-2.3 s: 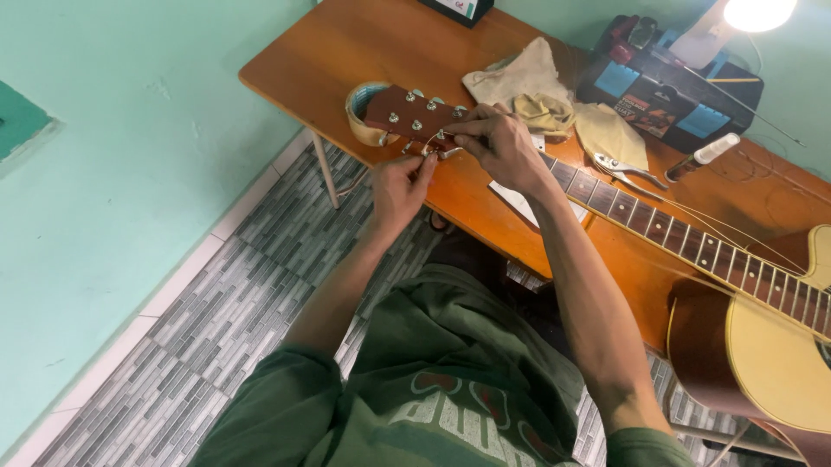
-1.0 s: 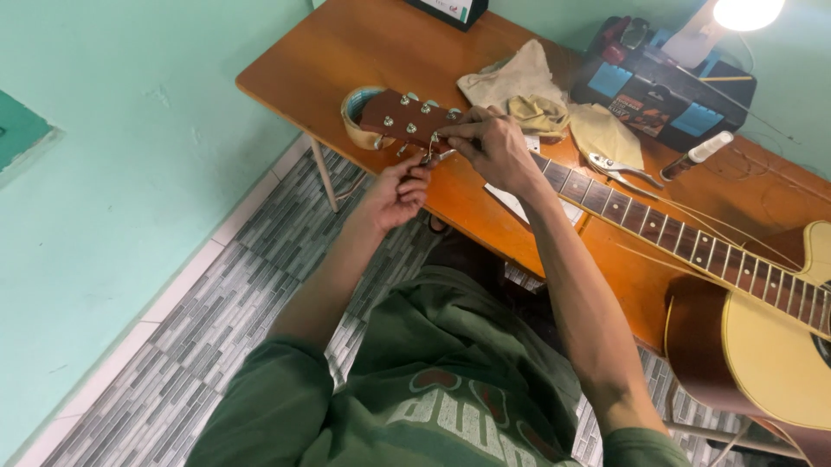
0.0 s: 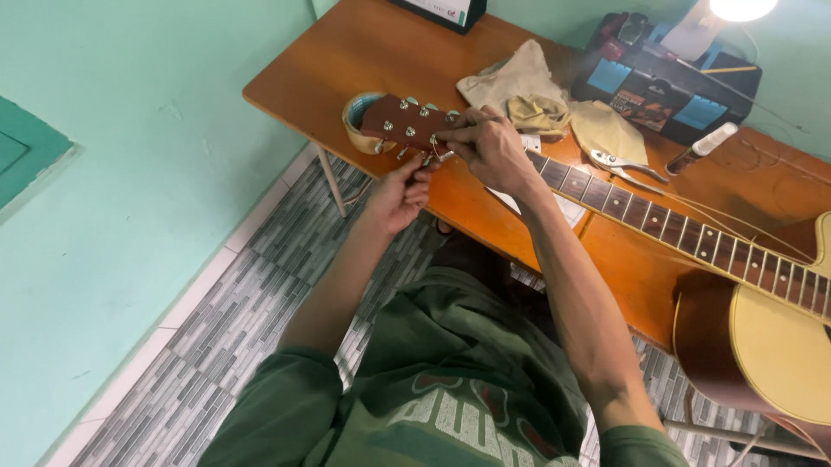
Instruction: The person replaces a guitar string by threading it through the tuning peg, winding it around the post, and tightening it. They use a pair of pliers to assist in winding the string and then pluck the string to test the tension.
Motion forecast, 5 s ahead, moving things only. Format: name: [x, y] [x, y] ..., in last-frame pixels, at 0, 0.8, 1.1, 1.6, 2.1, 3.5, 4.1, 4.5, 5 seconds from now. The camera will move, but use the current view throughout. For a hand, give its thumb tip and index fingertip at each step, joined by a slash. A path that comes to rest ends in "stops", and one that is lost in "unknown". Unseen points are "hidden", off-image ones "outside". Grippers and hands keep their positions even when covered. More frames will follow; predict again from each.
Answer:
left hand: [422, 160]/[426, 170] [421, 155]/[428, 171] [422, 150]/[424, 165] [423, 154]/[437, 169] [436, 161]/[421, 161] [448, 135]/[441, 137] [429, 150]/[422, 141] [433, 162]/[423, 155] [437, 160]/[424, 167]

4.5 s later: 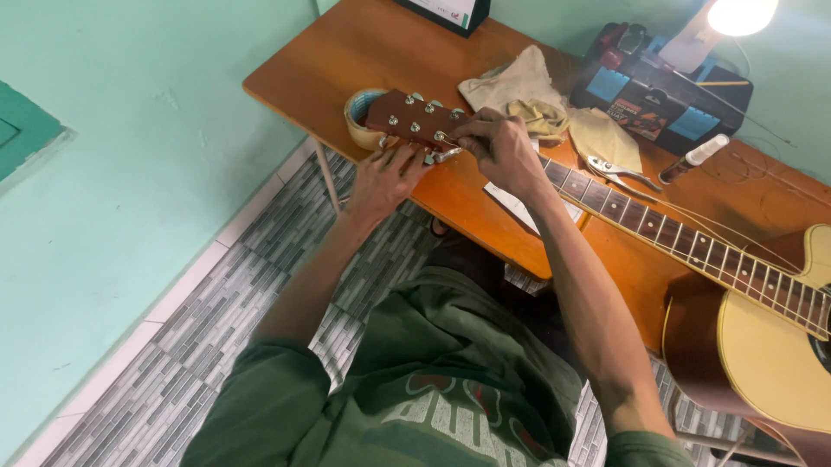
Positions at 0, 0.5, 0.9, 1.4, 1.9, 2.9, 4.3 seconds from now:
left hand: [433, 162]/[424, 155] [437, 161]/[424, 168] [439, 133]/[432, 138] [442, 127]/[431, 137] [444, 132]/[442, 131] [429, 124]/[434, 123] [439, 157]/[415, 178]
right hand: [457, 141]/[451, 137] [458, 138]/[452, 135] [458, 138]/[454, 131] [462, 139]/[451, 129] [455, 141]/[452, 136] [453, 146]/[455, 146] [463, 165]/[476, 161]

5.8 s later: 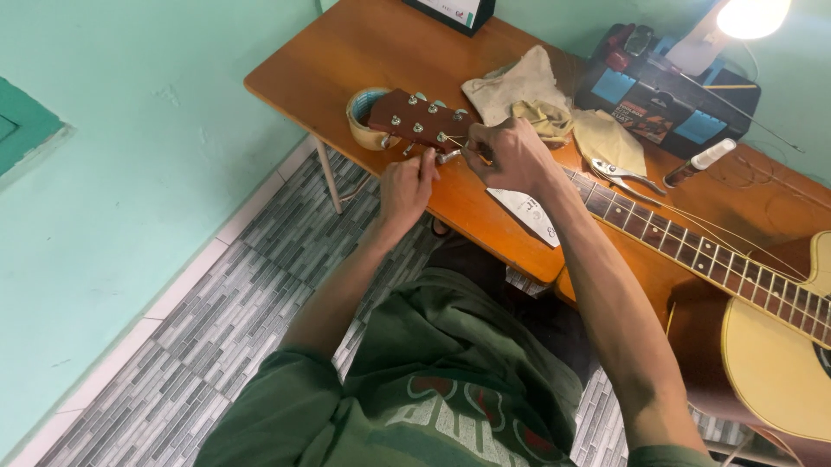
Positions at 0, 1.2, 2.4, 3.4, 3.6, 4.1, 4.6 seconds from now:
left hand: [431, 151]/[432, 184] [444, 163]/[423, 162] [429, 151]/[430, 181] [429, 152]/[437, 176] [423, 158]/[431, 170] [436, 157]/[420, 182] [423, 155]/[429, 175]

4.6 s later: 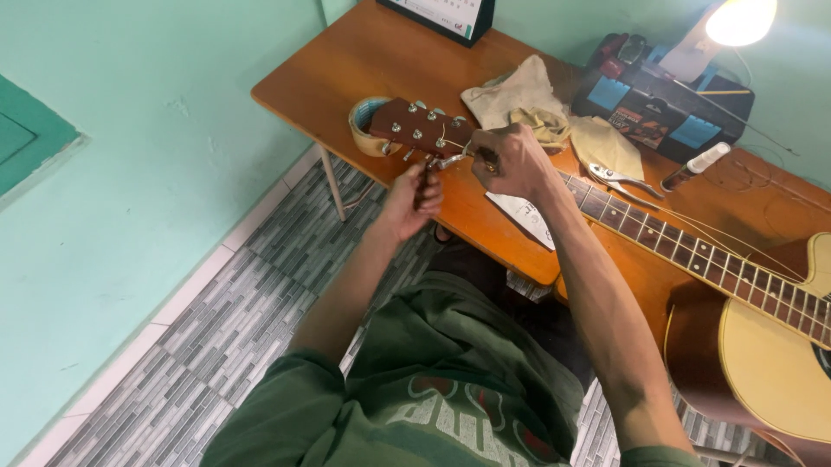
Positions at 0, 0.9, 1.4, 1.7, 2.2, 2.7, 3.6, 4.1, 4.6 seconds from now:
right hand: [475, 166]/[482, 163] [470, 160]/[465, 157] [468, 160]/[462, 155] [469, 161]/[464, 157] [468, 160]/[464, 155] [466, 159]/[464, 155] [466, 156]/[462, 149] stops

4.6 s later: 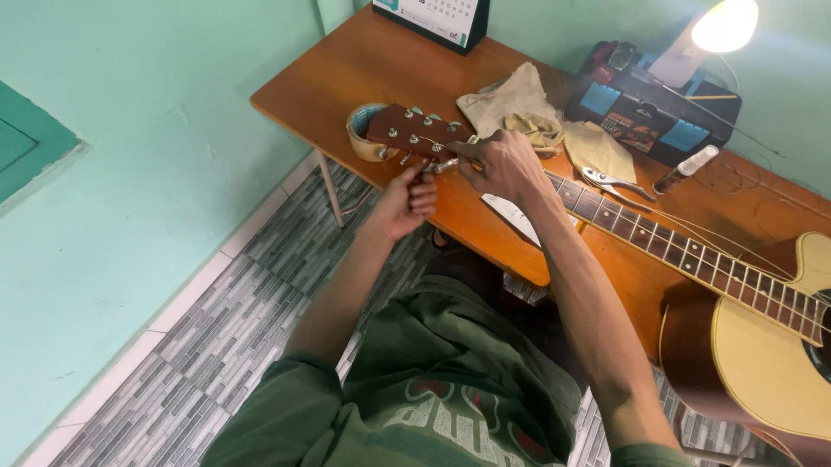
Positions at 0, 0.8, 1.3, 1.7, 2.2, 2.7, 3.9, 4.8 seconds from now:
left hand: [421, 162]/[428, 182] [420, 167]/[421, 181] [433, 166]/[426, 174] [436, 169]/[422, 173] [434, 165]/[432, 182] [422, 164]/[431, 179] stops
right hand: [465, 161]/[453, 155] [463, 164]/[453, 154] [465, 171]/[462, 158] [464, 181]/[464, 162] [464, 182]/[466, 166] [478, 179]/[490, 169] [476, 176]/[487, 169] [478, 168]/[493, 166]

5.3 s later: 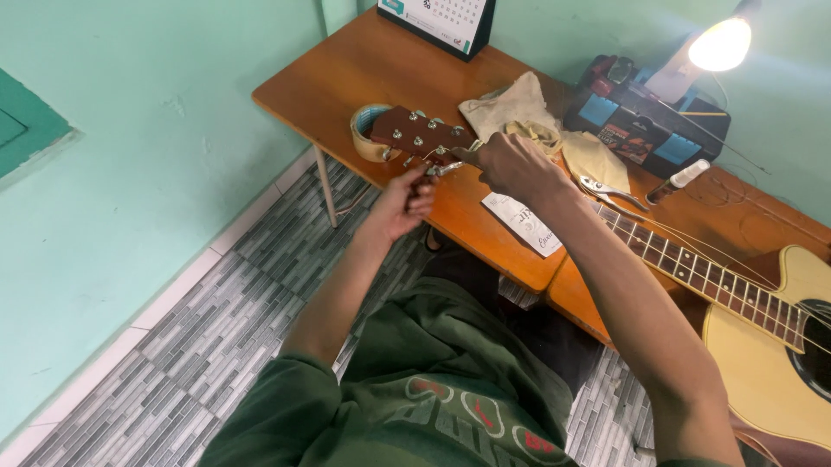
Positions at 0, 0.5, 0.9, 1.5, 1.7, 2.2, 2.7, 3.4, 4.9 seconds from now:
left hand: [425, 165]/[434, 182] [439, 171]/[419, 172] [423, 169]/[435, 182] [422, 168]/[431, 180] [429, 166]/[434, 190] [428, 165]/[433, 186] [439, 168]/[431, 171] [426, 163]/[443, 184] [427, 157]/[438, 181]
right hand: [475, 180]/[492, 173] [479, 180]/[489, 173] [475, 180]/[491, 172] [473, 180]/[487, 173] [475, 183]/[491, 177] [473, 182]/[492, 176] [477, 183]/[490, 170] [473, 161]/[498, 161] [468, 142]/[481, 153]

